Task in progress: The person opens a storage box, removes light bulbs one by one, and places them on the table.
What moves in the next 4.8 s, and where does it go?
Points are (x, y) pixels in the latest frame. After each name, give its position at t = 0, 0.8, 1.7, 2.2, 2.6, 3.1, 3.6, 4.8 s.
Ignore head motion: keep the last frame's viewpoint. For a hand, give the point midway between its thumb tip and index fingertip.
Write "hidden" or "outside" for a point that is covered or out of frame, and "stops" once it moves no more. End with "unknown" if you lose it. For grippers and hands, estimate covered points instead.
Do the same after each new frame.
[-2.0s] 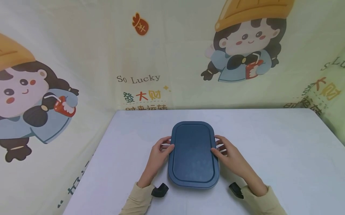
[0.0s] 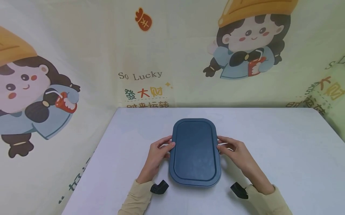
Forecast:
dark blue box lid: (195, 151) (194, 150) (193, 149) (185, 148) (180, 148) (172, 148) (163, 148) (146, 150)
left hand: (173, 141) (172, 141) (171, 140) (164, 139) (158, 139) (150, 140) (142, 141) (126, 143)
right hand: (218, 143) (217, 141) (217, 140) (209, 139) (203, 139) (195, 140) (186, 142) (166, 144)

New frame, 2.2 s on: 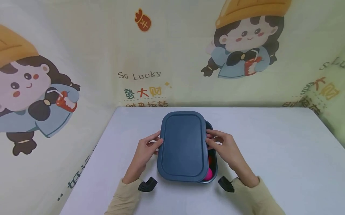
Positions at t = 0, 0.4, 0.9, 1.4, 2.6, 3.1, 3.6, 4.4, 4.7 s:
dark blue box lid: (183, 145) (177, 145) (169, 145) (161, 145) (145, 147) (140, 148) (138, 149) stops
left hand: (162, 137) (156, 137) (148, 138) (141, 139) (125, 141) (121, 144) (120, 146) stops
right hand: (206, 137) (200, 137) (192, 137) (184, 139) (164, 141) (157, 143) (152, 145) (151, 149) (151, 150)

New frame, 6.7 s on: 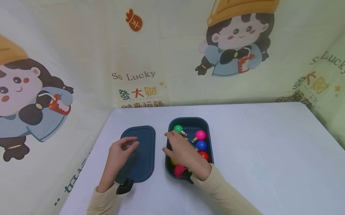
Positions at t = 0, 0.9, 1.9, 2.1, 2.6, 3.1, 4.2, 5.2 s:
left hand: (136, 142) (160, 143) (168, 144) stops
right hand: (163, 144) (185, 142) (191, 140) (190, 138) (186, 135) (183, 132) (179, 131) (179, 128)

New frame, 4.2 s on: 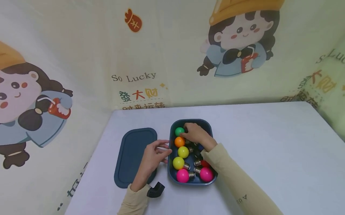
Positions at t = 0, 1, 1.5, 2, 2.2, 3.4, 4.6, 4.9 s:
green light bulb: (181, 132) (183, 131) (186, 130) (194, 124) (198, 124) (217, 124) (223, 129) (223, 129)
right hand: (181, 134) (181, 131) (184, 130) (193, 126) (197, 125) (216, 124) (224, 130) (224, 129)

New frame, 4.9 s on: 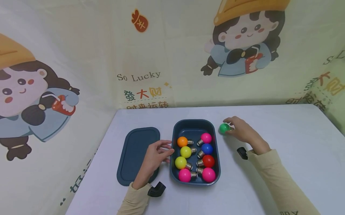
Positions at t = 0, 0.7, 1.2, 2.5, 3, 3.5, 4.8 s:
orange light bulb: (184, 142) (184, 142) (184, 142) (184, 142) (183, 142) (183, 140) (191, 134)
right hand: (226, 129) (216, 125) (203, 128) (183, 137) (181, 140) (181, 141) (188, 136)

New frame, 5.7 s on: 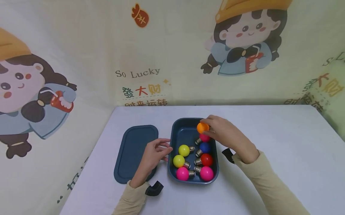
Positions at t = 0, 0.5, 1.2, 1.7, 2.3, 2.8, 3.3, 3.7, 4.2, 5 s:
orange light bulb: (204, 128) (210, 126) (219, 127) (223, 132) (223, 135) stops
right hand: (203, 131) (209, 130) (219, 132) (223, 136) (224, 137) (224, 137) (222, 135) (214, 133) (198, 134) (183, 145)

